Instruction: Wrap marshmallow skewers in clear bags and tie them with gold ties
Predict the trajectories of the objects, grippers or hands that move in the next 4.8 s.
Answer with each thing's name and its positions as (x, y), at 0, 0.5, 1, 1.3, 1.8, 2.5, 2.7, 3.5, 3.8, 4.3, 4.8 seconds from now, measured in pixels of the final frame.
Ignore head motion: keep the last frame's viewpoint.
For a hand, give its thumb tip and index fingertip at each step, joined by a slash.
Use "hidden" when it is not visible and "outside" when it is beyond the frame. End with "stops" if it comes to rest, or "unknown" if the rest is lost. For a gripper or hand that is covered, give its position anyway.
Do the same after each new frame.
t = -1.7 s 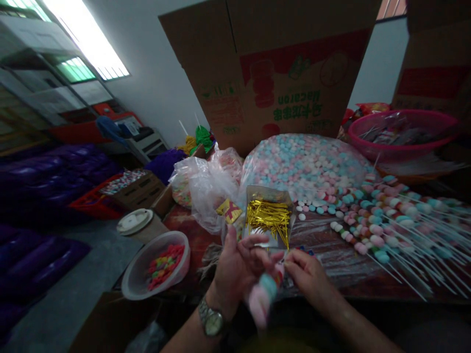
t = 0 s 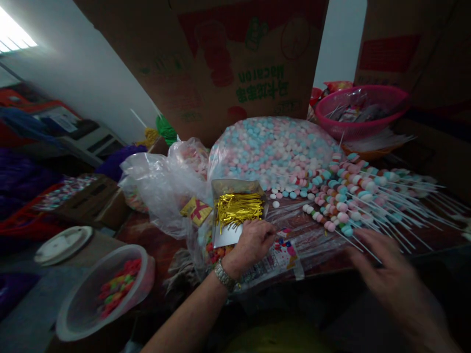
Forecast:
white and pink marshmallow skewer: (319, 217) (319, 217) (319, 217) (319, 217) (320, 220) (299, 256) (291, 261) (270, 260) (271, 265) (255, 288) (250, 293)
clear bag with colorful print: (271, 258) (268, 249) (273, 256) (273, 255) (260, 250) (276, 255) (277, 258) (274, 257) (281, 261) (258, 281) (251, 282)
left hand: (276, 238)/(275, 240) (268, 257)/(266, 262) (274, 260)/(272, 270) (269, 256)/(273, 265) (253, 252)/(261, 247) (278, 264)/(277, 245) (287, 285)/(279, 252) (290, 280)/(270, 259) (297, 289)/(285, 257) (276, 267)/(271, 283) (266, 273)/(265, 277)

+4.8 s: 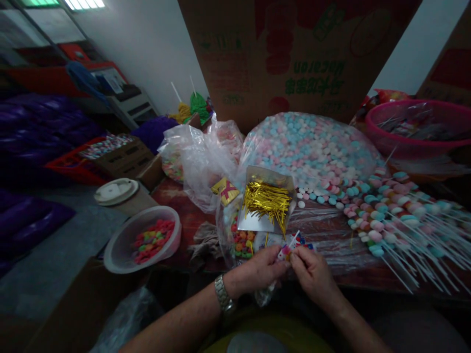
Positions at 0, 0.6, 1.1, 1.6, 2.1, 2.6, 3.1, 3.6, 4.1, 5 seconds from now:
white and pink marshmallow skewer: (269, 278) (249, 269) (234, 261) (246, 250) (257, 266) (257, 279) (267, 270) (281, 240) (295, 212) hidden
clear bag with colorful print: (274, 269) (281, 284) (238, 259) (251, 248) (260, 263) (261, 273) (270, 263) (288, 229) (292, 216) hidden
gold twist tie: hidden hidden hidden (276, 212) (269, 235) (274, 250) (279, 238) (285, 234) (282, 241) hidden
left hand: (291, 265)/(289, 268) (284, 296)/(278, 295) (251, 238)/(252, 244) (258, 229)/(258, 233) (271, 240)/(268, 252) (275, 252)/(276, 254) (280, 235)/(276, 237) (283, 239)/(277, 234) (263, 240)/(277, 262) (299, 256)/(294, 246)
right hand: (289, 255)/(291, 268) (289, 288)/(288, 298) (281, 209)/(278, 214) (277, 210)/(275, 213) (272, 238)/(266, 212) (276, 254)/(269, 252) (281, 244)/(277, 248) (291, 236)/(289, 246) (280, 240)/(284, 255) unknown

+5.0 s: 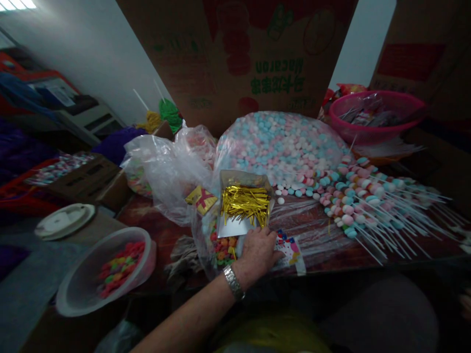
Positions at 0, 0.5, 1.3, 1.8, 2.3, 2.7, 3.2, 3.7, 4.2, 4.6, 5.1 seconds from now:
blue and pink marshmallow skewer: hidden hidden hidden (329, 200) (317, 233) (329, 232) (326, 241) (331, 248) (333, 253) (336, 258) (342, 253)
clear bag with colorful print: (285, 253) (279, 253) (283, 245) (266, 235) (269, 241) (274, 243) (274, 241) (279, 245) (281, 245) (285, 250) (287, 252)
left hand: (281, 254)/(277, 245) (279, 245)/(277, 248) (279, 243)/(275, 253) (262, 239)/(268, 237) (266, 241)/(269, 240) (273, 245)/(274, 245) (273, 240)/(275, 241) (276, 244)/(278, 245) (278, 246)/(274, 253) (279, 248)/(282, 251) (278, 253)/(283, 252)

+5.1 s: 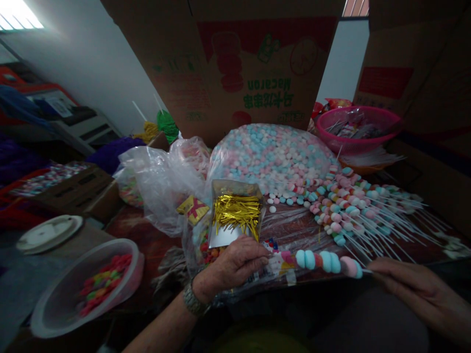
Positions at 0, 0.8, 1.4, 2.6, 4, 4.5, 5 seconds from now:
blue and pink marshmallow skewer: (328, 262) (301, 268) (284, 272) (237, 235) (244, 235) (242, 220) (241, 220)
clear bag with colorful print: (275, 262) (279, 264) (277, 271) (248, 247) (253, 242) (247, 228) (248, 230)
left hand: (266, 262)/(271, 261) (269, 265)/(279, 261) (291, 293)/(290, 273) (244, 215)/(248, 226) (234, 207)/(241, 222) (255, 222)/(261, 236) (257, 236)/(257, 252)

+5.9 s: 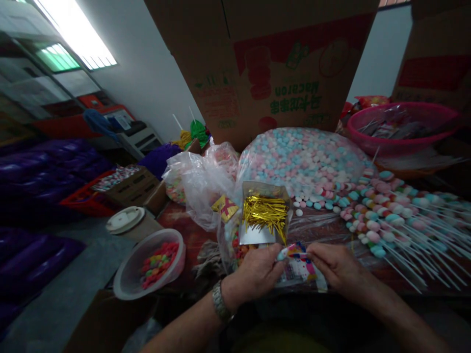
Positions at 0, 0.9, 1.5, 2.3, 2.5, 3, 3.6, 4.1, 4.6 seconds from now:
blue and pink marshmallow skewer: (265, 261) (262, 309) (260, 287) (257, 262) (258, 266) (261, 279) (260, 289) (264, 240) (260, 255)
clear bag with colorful print: (283, 256) (266, 308) (244, 247) (259, 255) (265, 257) (263, 276) (262, 285) (267, 240) (264, 255)
gold twist tie: hidden hidden hidden (273, 240) (263, 241) (269, 249) (265, 253) (281, 240) hidden
left hand: (289, 264)/(291, 262) (290, 277)/(290, 276) (247, 250)/(252, 254) (264, 240)/(267, 242) (268, 247)/(270, 251) (271, 249)/(276, 257) (273, 261)/(274, 269) (266, 243)/(259, 230) (281, 266)/(288, 273)
right hand: (310, 252)/(309, 261) (295, 282)/(287, 284) (274, 216)/(273, 221) (272, 238)/(278, 245) (265, 245)/(274, 254) (269, 255)/(267, 258) (270, 263)/(264, 266) (281, 255)/(278, 265) (271, 251)/(277, 264)

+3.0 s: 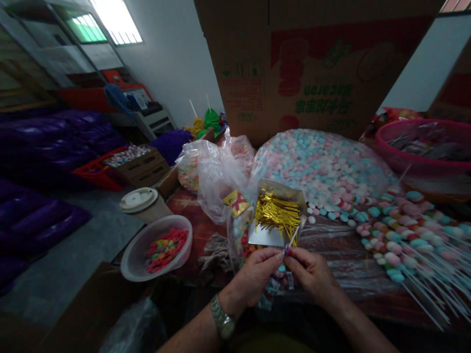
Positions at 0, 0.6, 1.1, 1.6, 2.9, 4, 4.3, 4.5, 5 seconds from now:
blue and pink marshmallow skewer: (274, 283) (274, 295) (280, 243) (279, 260) hidden hidden hidden hidden hidden
clear bag with colorful print: (275, 280) (276, 291) (284, 244) (283, 260) hidden hidden hidden hidden hidden
gold twist tie: (284, 253) (281, 258) (299, 246) hidden hidden hidden hidden hidden hidden
clear bag with colorful print: hidden hidden hidden hidden (312, 269) (318, 253) (325, 261) (333, 260) (305, 240)
left hand: (288, 255)/(290, 262) (291, 268)/(288, 276) (286, 248)/(274, 232) (303, 276)/(307, 284) (306, 263)/(303, 261) (316, 254)/(316, 251) (326, 262)/(321, 268) (323, 255)/(320, 265) (301, 240)/(307, 240)
right hand: (283, 259)/(280, 262) (287, 269)/(278, 270) (298, 263)/(294, 272) (291, 257)/(295, 272) unknown

